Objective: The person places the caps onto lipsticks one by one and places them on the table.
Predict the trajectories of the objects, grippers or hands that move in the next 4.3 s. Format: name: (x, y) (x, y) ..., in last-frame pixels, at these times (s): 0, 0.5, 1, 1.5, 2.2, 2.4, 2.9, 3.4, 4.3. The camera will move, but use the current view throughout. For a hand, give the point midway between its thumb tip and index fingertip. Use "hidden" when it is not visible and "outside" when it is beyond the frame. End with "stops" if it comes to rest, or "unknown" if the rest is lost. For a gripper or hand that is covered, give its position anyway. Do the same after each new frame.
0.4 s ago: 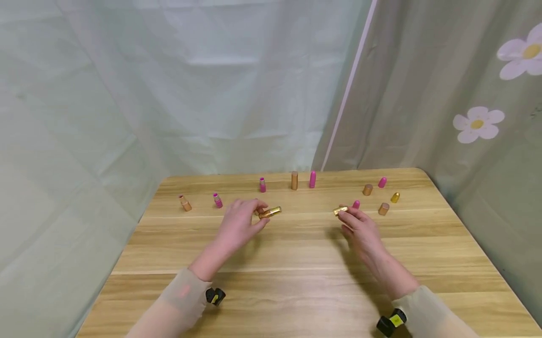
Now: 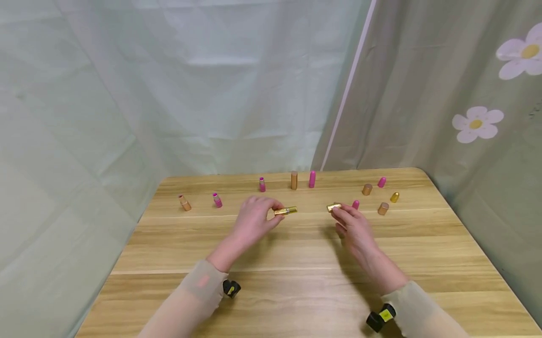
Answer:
gold lipstick cap: (334, 207) (323, 206) (320, 207) (313, 209) (305, 211) stops
gold lipstick base: (285, 211) (290, 211) (289, 210) (293, 211) (291, 211) (291, 212) (291, 213) (291, 215) (295, 217)
left hand: (274, 215) (279, 214) (278, 214) (281, 214) (283, 214) (284, 214) (284, 215) (285, 218) (287, 220)
right hand: (325, 206) (315, 207) (313, 206) (308, 208) (300, 209) (300, 210) (299, 211) (298, 210) (290, 217)

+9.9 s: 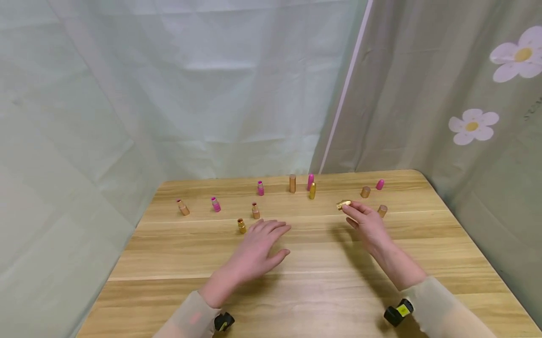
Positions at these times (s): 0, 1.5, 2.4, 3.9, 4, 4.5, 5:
gold lipstick cap: (344, 204) (330, 212) (331, 212) (324, 211) (321, 212) (311, 215) (303, 219)
gold lipstick base: (241, 226) (241, 224) (242, 219) (273, 216) (276, 216) (284, 219) (285, 220)
left hand: (281, 240) (234, 228) (234, 223) (264, 220) (266, 220) (274, 222) (277, 224)
right hand: (336, 205) (321, 212) (323, 213) (316, 212) (313, 213) (303, 214) (295, 218)

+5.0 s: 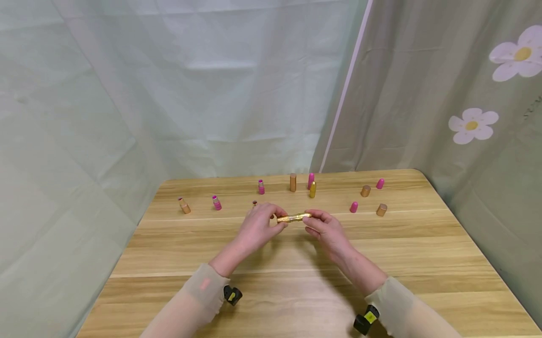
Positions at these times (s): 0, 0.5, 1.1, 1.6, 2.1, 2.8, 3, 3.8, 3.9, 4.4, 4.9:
gold lipstick cap: (303, 217) (300, 217) (299, 218) (302, 219) (303, 213) (306, 208) (311, 203) (315, 195) stops
gold lipstick base: (285, 219) (287, 219) (287, 220) (290, 222) (294, 222) (300, 219) (308, 215) (314, 205) stops
left hand: (278, 222) (280, 222) (281, 223) (281, 225) (284, 225) (283, 230) (282, 236) (281, 247) (281, 247) (282, 247) (289, 243)
right hand: (295, 216) (291, 217) (291, 219) (292, 219) (292, 218) (293, 216) (301, 211) (306, 203) (306, 203) (308, 203) (329, 197)

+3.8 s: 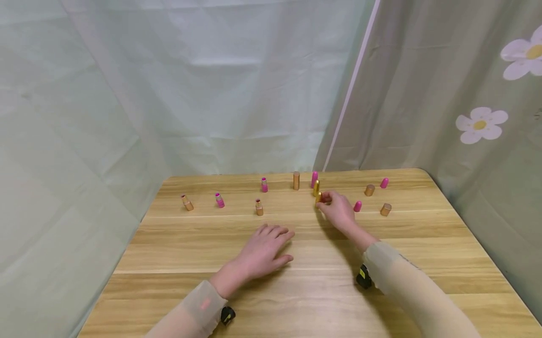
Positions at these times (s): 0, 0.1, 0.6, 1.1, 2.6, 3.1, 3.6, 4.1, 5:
rose-gold lipstick cap: (386, 209) (386, 209) (386, 209) (386, 209) (387, 209) (389, 202) (366, 211) (354, 211) (345, 216)
left hand: (284, 245) (284, 246) (285, 246) (292, 242) (319, 248) (310, 244) (262, 231) (243, 211) (250, 211)
right hand: (309, 202) (309, 201) (311, 202) (332, 196) (379, 208) (380, 204) (358, 212) (345, 213) (337, 216)

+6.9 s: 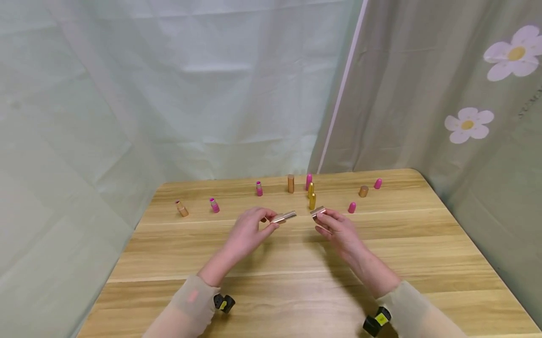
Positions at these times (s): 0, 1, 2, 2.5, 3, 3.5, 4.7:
rose-gold lipstick cap: (318, 213) (303, 216) (296, 223) (294, 222) (285, 213) (287, 200) (292, 190)
rose-gold lipstick base: (284, 218) (287, 220) (286, 229) (286, 227) (283, 220) (286, 207) (291, 198)
left hand: (269, 223) (278, 224) (283, 232) (280, 230) (276, 220) (277, 207) (282, 195)
right hand: (310, 214) (294, 217) (288, 223) (294, 222) (320, 224) (333, 231) (356, 220)

